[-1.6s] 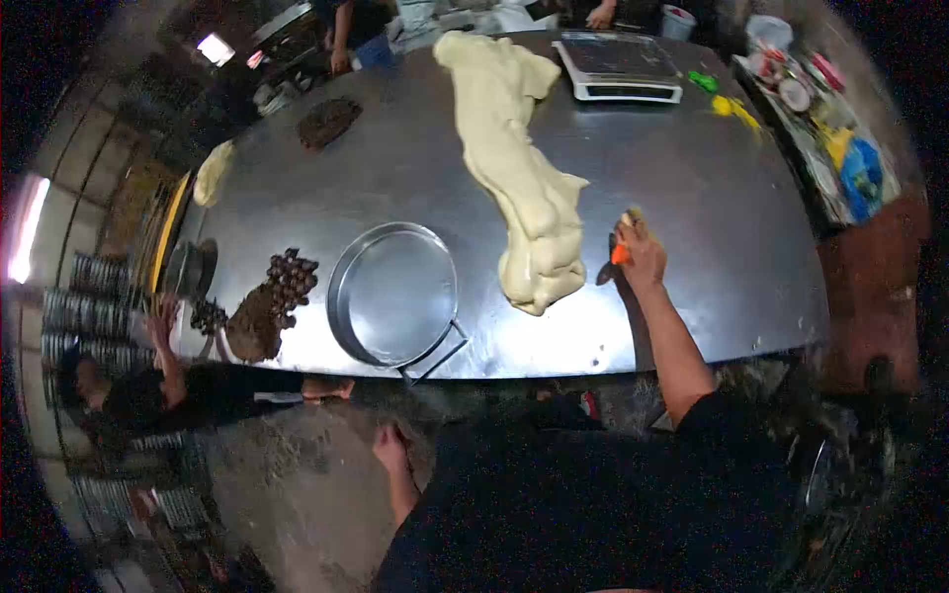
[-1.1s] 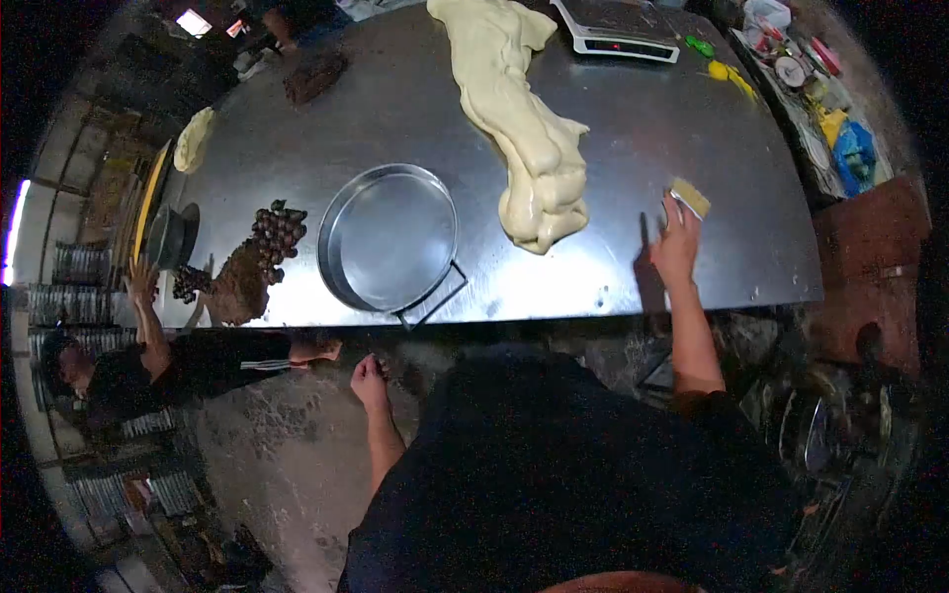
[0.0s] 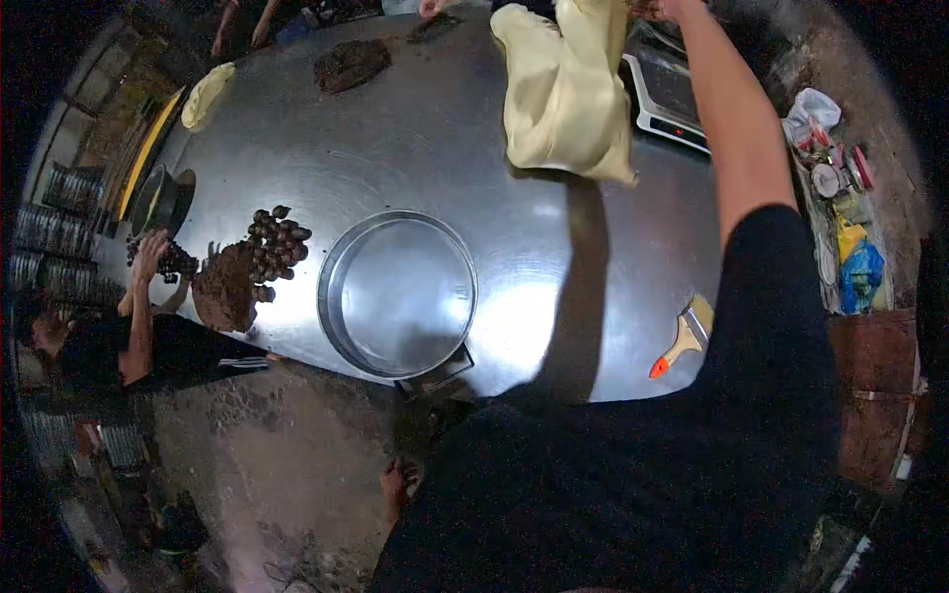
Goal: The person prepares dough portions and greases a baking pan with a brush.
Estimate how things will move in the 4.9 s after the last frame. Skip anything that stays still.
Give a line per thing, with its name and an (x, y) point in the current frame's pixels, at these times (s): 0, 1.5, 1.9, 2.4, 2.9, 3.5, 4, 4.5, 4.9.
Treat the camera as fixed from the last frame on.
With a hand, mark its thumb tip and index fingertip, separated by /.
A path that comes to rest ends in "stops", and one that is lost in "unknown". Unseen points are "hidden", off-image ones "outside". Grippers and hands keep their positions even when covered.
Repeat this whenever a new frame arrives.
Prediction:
wide brush with orange-tipped handle: (685, 335) (681, 341) (659, 329) (578, 347) (556, 270) (338, 288) (366, 329) (430, 300) (396, 246)
large mass of pale dough: (566, 92) (524, 54) stops
left hand: (401, 460)/(406, 463) (373, 502)/(369, 501) (340, 473)/(346, 474) (354, 470)/(354, 475) (314, 327)/(324, 331) (324, 308)/(330, 320) (322, 309)/(327, 321) (330, 309)/(331, 322) (331, 308)/(335, 320)
right hand: outside (631, 381)/(647, 369) (611, 361)/(621, 356) (567, 367)/(562, 351) (533, 286)/(540, 276) (325, 276)/(329, 267) (360, 335)/(362, 329) (412, 318)/(414, 304) (385, 265)/(391, 265)

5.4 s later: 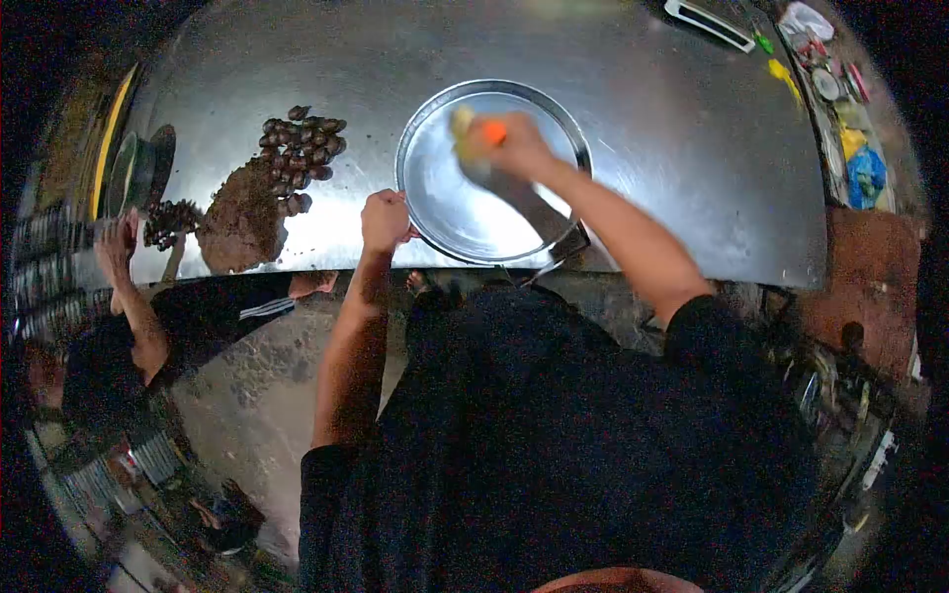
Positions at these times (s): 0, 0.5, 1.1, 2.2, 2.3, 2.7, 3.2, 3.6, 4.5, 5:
wide brush with orange-tipped handle: (474, 132) (494, 175) (566, 138) (510, 203) (523, 184) (531, 223) (560, 128) (484, 185) (740, 208) (643, 190)
round metal baking pan: (494, 172) (495, 171) (509, 161) (523, 154) (519, 155) (518, 156) (526, 149) (517, 159) (524, 156) (526, 158)
left hand: (402, 199)/(410, 203) (406, 190)/(408, 208) (426, 191)/(431, 207) (446, 203)/(450, 208) (447, 195)/(447, 210) (448, 199)/(450, 215) (464, 218)/(461, 204) (449, 201)/(450, 220) (446, 200)/(449, 219) (441, 202)/(446, 218)
right hand: (476, 151)/(478, 145) (500, 195)/(499, 182) (559, 137)/(562, 135) (514, 204)/(510, 194) (523, 187)/(521, 177) (527, 225)/(526, 217) (554, 145)/(550, 128) (487, 189)/(482, 178) (729, 211)/(734, 209) (641, 206)/(643, 188)

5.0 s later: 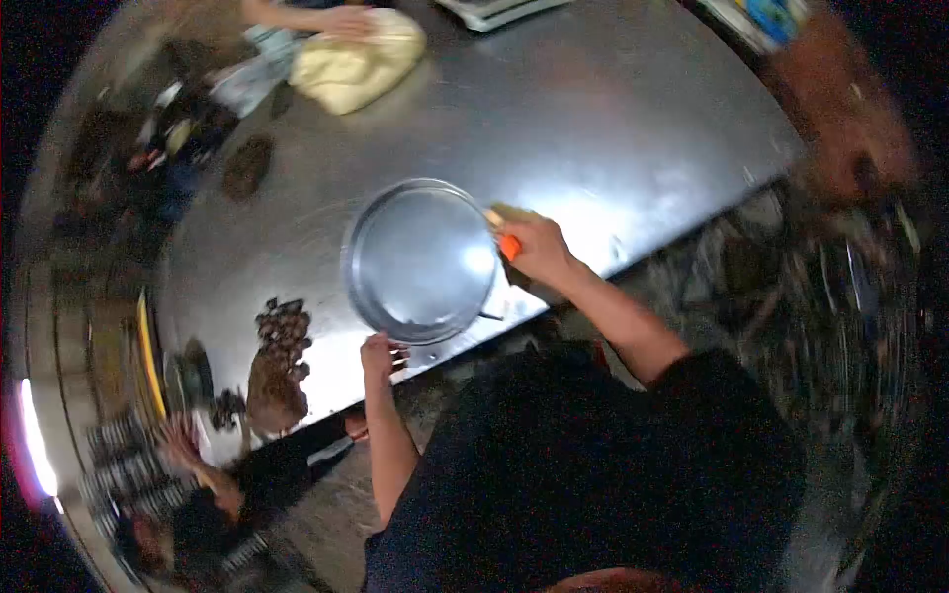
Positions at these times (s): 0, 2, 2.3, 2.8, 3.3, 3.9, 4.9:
wide brush with orange-tipped handle: (506, 230) (607, 114) (592, 155) (597, 260) (555, 220) (401, 272) (365, 292)
left hand: (382, 330)/(393, 339) (385, 335)/(390, 340) (384, 335)/(390, 338) (385, 331)/(399, 340) (387, 330)/(399, 344) (386, 333)/(398, 341) (389, 325)/(376, 315)
right hand: (514, 244)/(504, 228) (602, 130)/(607, 125) (586, 173)/(581, 157) (599, 272)/(594, 260) (553, 216)/(554, 210) (413, 282)/(408, 275) (370, 292)/(363, 291)

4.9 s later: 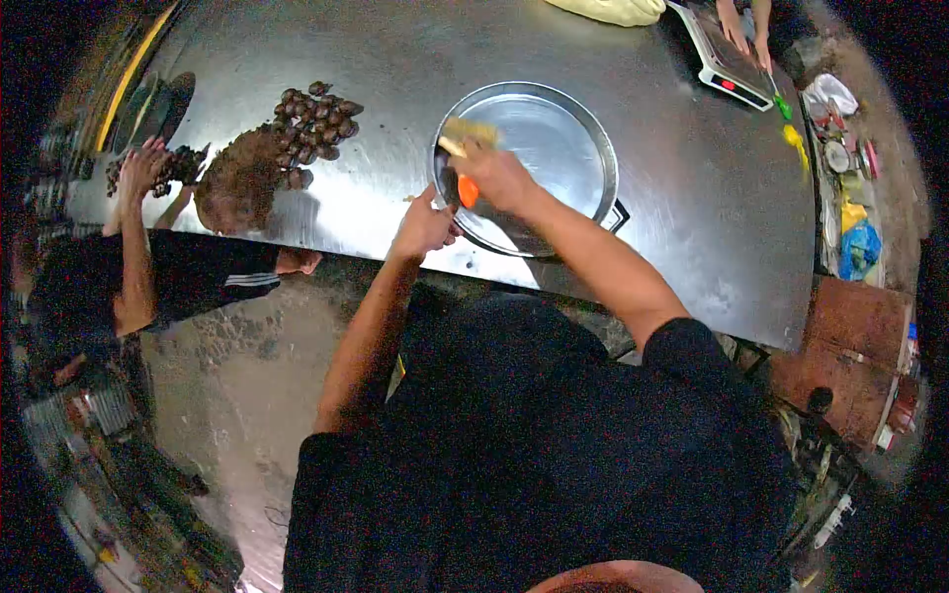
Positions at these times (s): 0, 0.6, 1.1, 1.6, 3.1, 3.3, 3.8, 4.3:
wide brush with orange-tipped handle: (467, 159) (595, 150) (528, 203) (490, 154) (498, 92) (540, 81) (621, 140) (582, 224)
right hand: (474, 164)/(465, 156) (593, 160)/(596, 155) (534, 190)/(532, 188) (495, 137)/(494, 146) (492, 110)/(487, 100) (530, 101)/(529, 87) (610, 146)/(615, 137) (588, 212)/(589, 213)

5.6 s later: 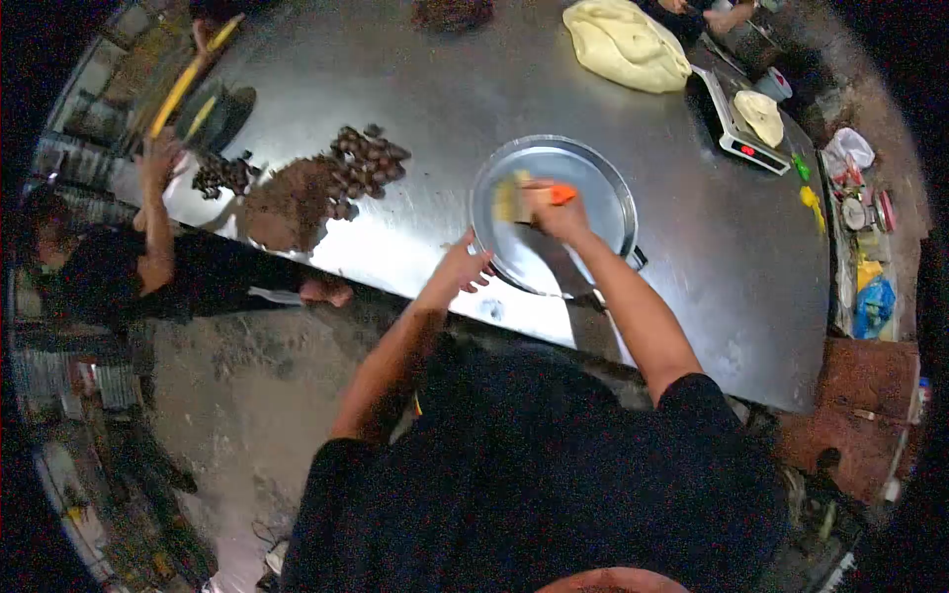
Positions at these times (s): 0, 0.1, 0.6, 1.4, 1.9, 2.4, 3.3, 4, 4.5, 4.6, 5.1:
wide brush with orange-tipped handle: (531, 196) (582, 171) (579, 221) (556, 245) (616, 273) (585, 237) (511, 230) (583, 241) (542, 253) (544, 245) (519, 238)
right hand: (532, 193)/(532, 187) (577, 166)/(580, 164) (583, 211)/(584, 213) (547, 253)/(549, 258) (610, 302)/(614, 284) (574, 268)/(574, 247) (510, 248)/(512, 234) (583, 244)/(584, 244) (541, 269)/(541, 258) (539, 262)/(535, 252) (509, 264)/(511, 238)

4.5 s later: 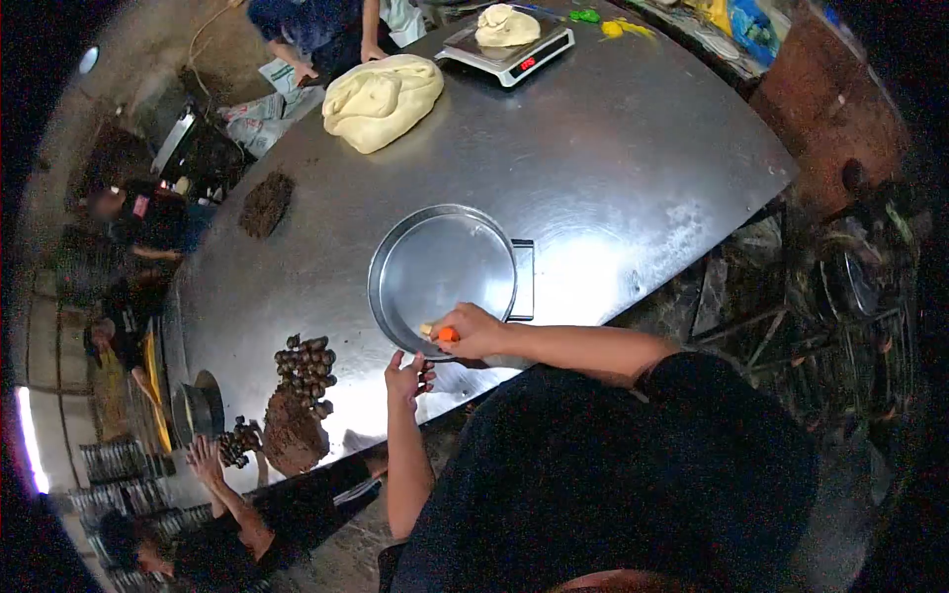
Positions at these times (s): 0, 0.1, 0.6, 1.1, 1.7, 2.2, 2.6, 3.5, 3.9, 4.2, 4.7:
wide brush with orange-tipped handle: (436, 332) (433, 325) (418, 335) (467, 255) (701, 184) (644, 209) (630, 212) (589, 271) (599, 278) (596, 293) (525, 277)
left hand: (422, 353)/(403, 350) (421, 353)/(402, 350) (424, 354)/(413, 350) (422, 355)/(402, 352) (422, 355)/(406, 353) (423, 355)/(403, 354) (423, 355)/(401, 352) (424, 355)/(407, 353) (421, 364)/(409, 356) (441, 349)/(428, 340) (427, 356)/(417, 352)
right hand: (446, 343)/(439, 335) (439, 340)/(433, 336) (431, 357)/(413, 341) (471, 279)/(462, 269) (690, 193)/(689, 190) (636, 220)/(641, 225) (620, 234)/(617, 226) (595, 285)/(586, 267) (590, 277)/(585, 267) (607, 304)/(610, 289) (522, 273)/(516, 257)

